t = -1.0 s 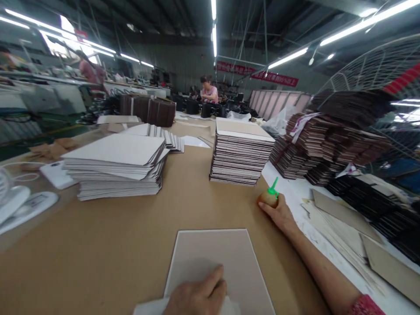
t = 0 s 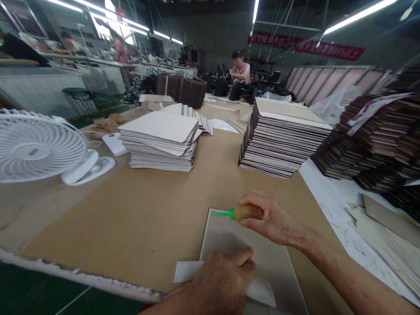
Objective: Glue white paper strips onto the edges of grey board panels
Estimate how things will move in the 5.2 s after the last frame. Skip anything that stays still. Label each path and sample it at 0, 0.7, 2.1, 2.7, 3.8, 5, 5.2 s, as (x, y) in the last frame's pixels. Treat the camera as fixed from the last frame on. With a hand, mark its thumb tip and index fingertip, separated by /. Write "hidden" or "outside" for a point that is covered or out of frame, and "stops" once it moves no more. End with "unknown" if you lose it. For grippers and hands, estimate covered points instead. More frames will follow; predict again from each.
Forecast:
glue bottle with green nozzle: (245, 213) (239, 206) (239, 204) (257, 204) (279, 208) (248, 205) (269, 207)
right hand: (245, 219)/(242, 210) (238, 209)/(242, 206) (237, 209)/(239, 204) (255, 209)/(258, 207) (278, 213)/(281, 212) (248, 210)/(250, 208) (268, 213)/(271, 212)

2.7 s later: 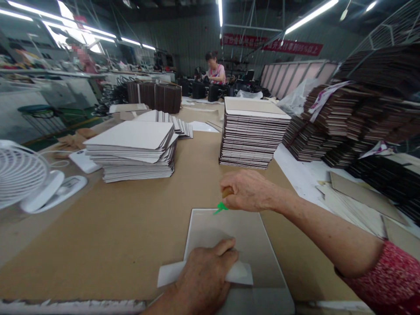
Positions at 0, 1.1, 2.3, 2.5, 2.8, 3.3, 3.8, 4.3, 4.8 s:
glue bottle with green nozzle: (228, 194) (248, 195) (220, 197) (239, 195) (265, 196) (283, 197) (274, 199) (239, 198) (266, 194)
right hand: (227, 200)/(230, 197) (249, 199)/(252, 198) (221, 201)/(223, 200) (240, 201)/(242, 199) (265, 200)/(265, 200) (280, 201)/(280, 201) (273, 201)/(273, 201) (240, 203)/(239, 200) (263, 198)/(262, 199)

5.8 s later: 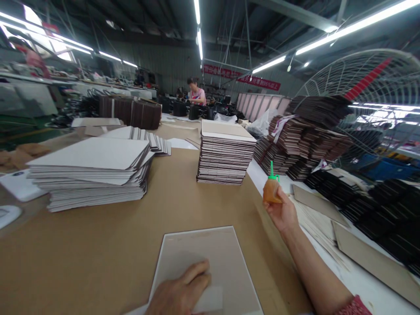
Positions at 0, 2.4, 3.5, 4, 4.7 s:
glue bottle with green nozzle: (272, 192) (264, 188) (259, 196) stops
white paper strip: (197, 302) (171, 264) (198, 257) (197, 262) (200, 248)
white paper strip: (197, 302) (168, 271) (157, 276) (130, 284) (141, 260)
left hand: (194, 308)/(209, 280) (187, 258)/(191, 273) (172, 271)/(172, 299) (158, 265)/(154, 268) (164, 245)/(158, 255)
right hand: (277, 188)/(271, 186) (260, 189)/(266, 179) (228, 230)/(227, 244) (233, 244)/(236, 259) (233, 236)/(237, 250)

